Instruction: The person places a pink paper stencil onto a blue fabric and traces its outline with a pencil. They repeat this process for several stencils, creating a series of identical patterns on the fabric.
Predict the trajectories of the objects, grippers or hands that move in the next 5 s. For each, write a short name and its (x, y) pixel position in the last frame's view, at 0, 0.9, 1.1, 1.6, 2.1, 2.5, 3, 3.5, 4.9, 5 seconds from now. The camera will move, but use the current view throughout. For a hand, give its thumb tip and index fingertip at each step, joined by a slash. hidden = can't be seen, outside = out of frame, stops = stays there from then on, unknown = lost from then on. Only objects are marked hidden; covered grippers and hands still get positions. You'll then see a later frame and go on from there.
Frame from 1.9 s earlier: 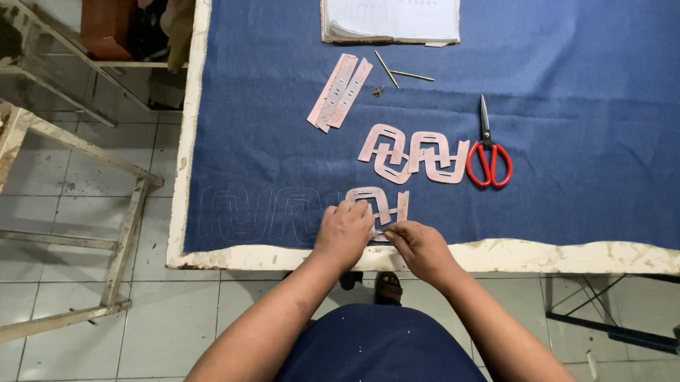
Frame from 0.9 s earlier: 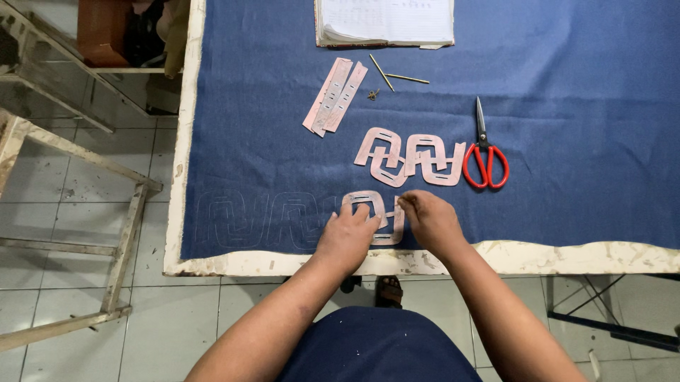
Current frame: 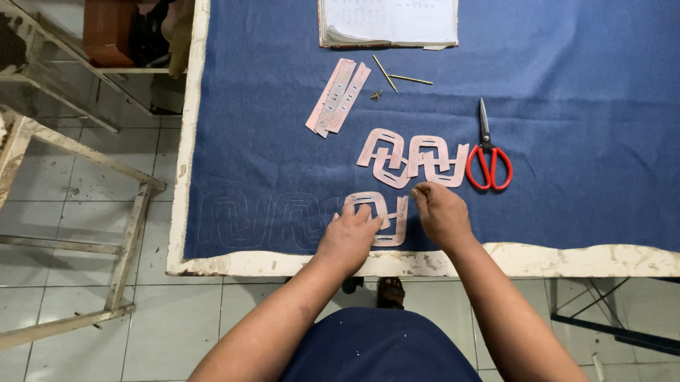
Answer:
pink paper stencil: (387, 157) (387, 157) (387, 157) (387, 157) (387, 157) (387, 157) (387, 157) (387, 157) (392, 136) (402, 117)
pink paper stencil: (438, 160) (438, 160) (438, 160) (438, 160) (438, 160) (438, 160) (438, 160) (438, 160) (449, 130) (466, 117)
thin gold tracing pen: (415, 191) (412, 237) (402, 245) (388, 246) (371, 232) (377, 243) (393, 236) (392, 217) hidden hidden
left hand: (370, 233)/(381, 217) (371, 241)/(372, 228) (372, 243)/(369, 227) (352, 232)/(365, 221) (353, 231)/(355, 223) (350, 230)/(355, 226) (369, 239)/(358, 229) (370, 240)/(359, 229) (355, 250)/(354, 224) (353, 251)/(352, 225)
right hand: (414, 191)/(416, 188) (411, 240)/(414, 236) (401, 251)/(401, 245) (388, 251)/(388, 246) (371, 239)/(370, 235) (378, 250)/(378, 243) (393, 243)/(394, 236) (392, 221)/(394, 218) (406, 169)/(403, 152) (414, 149)/(411, 133)

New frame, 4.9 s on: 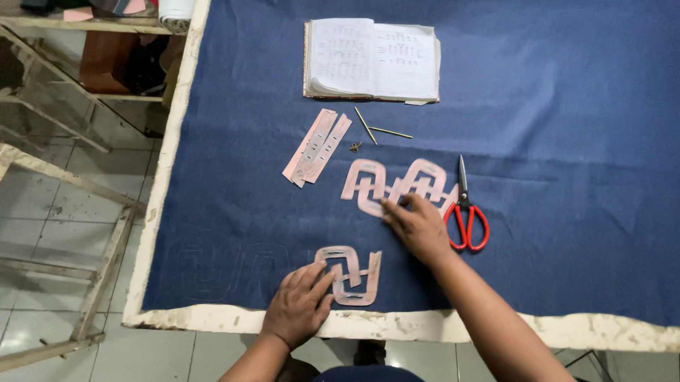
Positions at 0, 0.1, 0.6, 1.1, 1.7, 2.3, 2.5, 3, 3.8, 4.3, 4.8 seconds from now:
pink paper stencil: (347, 275) (347, 277) (342, 280) (341, 276) (400, 256) (408, 267) stops
pink paper stencil: (371, 188) (381, 169) (395, 147) stops
pink paper stencil: (427, 186) (444, 174) (467, 157) stops
red-handled scissors: (464, 207) (473, 204) (489, 202) (496, 187) stops
left hand: (330, 299)/(330, 272) (327, 300)/(329, 272) (321, 303)/(323, 275) (321, 301)/(316, 269) (323, 286)/(316, 266) (363, 295)/(355, 274) (377, 297)/(373, 273) stops
right hand: (386, 219)/(383, 201) (394, 199)/(392, 183) (442, 228)/(448, 210) (351, 267)/(346, 236) (424, 249)/(432, 247) (439, 275)/(446, 269) (437, 274)/(443, 269) (441, 282)/(437, 260) (439, 287)/(436, 265) stops

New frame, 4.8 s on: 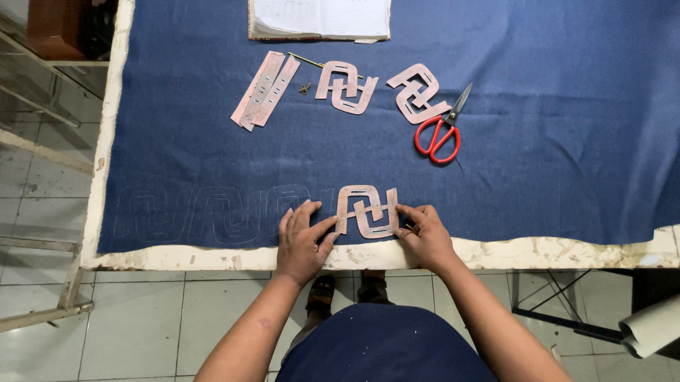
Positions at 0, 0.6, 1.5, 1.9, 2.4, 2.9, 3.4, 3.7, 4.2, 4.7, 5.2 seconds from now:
thin gold tracing pen: hidden hidden (339, 224) (339, 219) (345, 189) (353, 185) (384, 187) (390, 204) (391, 213) (392, 217) (379, 216)
left hand: (336, 237)/(335, 220) (341, 228)/(355, 219) (376, 258)/(377, 240) (374, 269)/(371, 243) (369, 238)/(364, 217) (367, 238)/(366, 217) (366, 242)/(369, 220) (365, 243)/(369, 220) (359, 240)/(369, 220) (353, 237)/(360, 225) (349, 233)/(361, 228)
right hand: (396, 231)/(397, 206) (396, 233)/(398, 209) (337, 225)/(337, 224) (336, 225)/(336, 223) (342, 190)/(345, 189) (351, 186)/(351, 185) (384, 189)/(383, 185) (391, 208)/(391, 206) (395, 219)/(393, 214) (392, 223)/(392, 217) (380, 221)/(381, 216)

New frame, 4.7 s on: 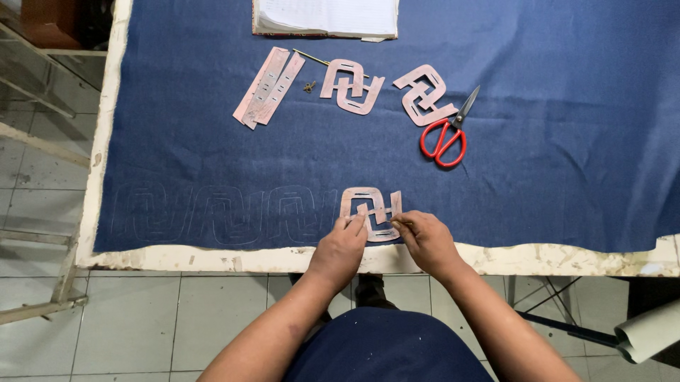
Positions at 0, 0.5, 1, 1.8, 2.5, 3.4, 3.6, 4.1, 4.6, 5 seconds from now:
thin gold tracing pen: (394, 220) (382, 218) (380, 205) (357, 215) (361, 236) (350, 238) (354, 238) (367, 207) (364, 199) (377, 197)
left hand: (355, 239)/(362, 226) (351, 235)/(363, 229) (348, 228)/(351, 214) (347, 229)/(343, 230) (343, 225)/(345, 233) (344, 226)/(343, 234) (345, 227)/(342, 234) (343, 225)/(343, 232) (343, 224)/(344, 228) (341, 227)/(363, 212)
right hand: (394, 225)/(395, 220) (382, 224)/(383, 219) (382, 207)/(382, 205) (359, 221)/(359, 219) (364, 240)/(359, 236) (354, 245)/(349, 240) (355, 245)/(354, 241) (371, 212)/(371, 207) (367, 206)/(366, 202) (377, 203)/(377, 198)

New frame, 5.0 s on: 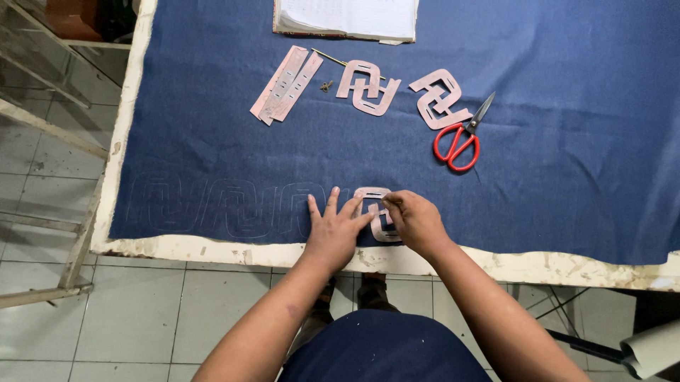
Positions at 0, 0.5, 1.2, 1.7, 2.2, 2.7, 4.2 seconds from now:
thin gold tracing pen: (387, 198) (391, 212) (392, 231) (404, 211) (407, 202) (416, 190) (400, 240)
left hand: (350, 227)/(373, 212) (379, 232)/(372, 214) (377, 233)/(375, 212) (376, 231)/(387, 210) (374, 227)/(388, 208) (373, 225)/(387, 210) (356, 220)/(374, 213)
right hand: (387, 205)/(387, 200) (393, 215)/(391, 210) (393, 236)/(392, 233) (407, 216)/(406, 210) (408, 206)/(410, 202) (415, 192)/(417, 189) (399, 247)/(398, 242)

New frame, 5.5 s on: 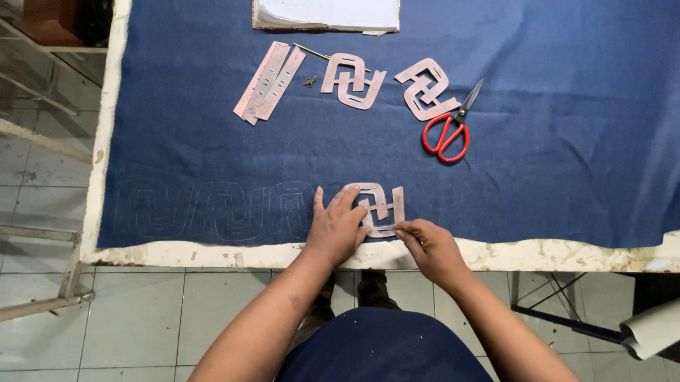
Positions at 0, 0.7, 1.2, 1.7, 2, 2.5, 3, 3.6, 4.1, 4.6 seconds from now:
pink paper stencil: (374, 209) (373, 209) (368, 208) (368, 211) (385, 232) (440, 205) (429, 201) stops
thin gold tracing pen: (402, 230) (393, 206) (361, 190) (365, 186) (391, 191) (430, 198) (468, 205) (463, 211) hidden hidden
left hand: (368, 230)/(363, 211) (368, 231)/(366, 211) (368, 230)/(363, 216) (368, 232)/(355, 194) (370, 235)/(351, 198) (356, 221)/(345, 194) (360, 220)/(347, 191) (394, 232)/(390, 212) (395, 228)/(394, 208) (395, 228)/(394, 208)
right hand: (399, 234)/(397, 227) (393, 210)/(393, 208) (363, 193)/(361, 188) (371, 195)/(364, 178) (380, 206)/(390, 192) (463, 210)/(474, 210) (456, 208)/(459, 211) (449, 215)/(452, 215) (457, 216)/(459, 203) (454, 220)/(456, 198)

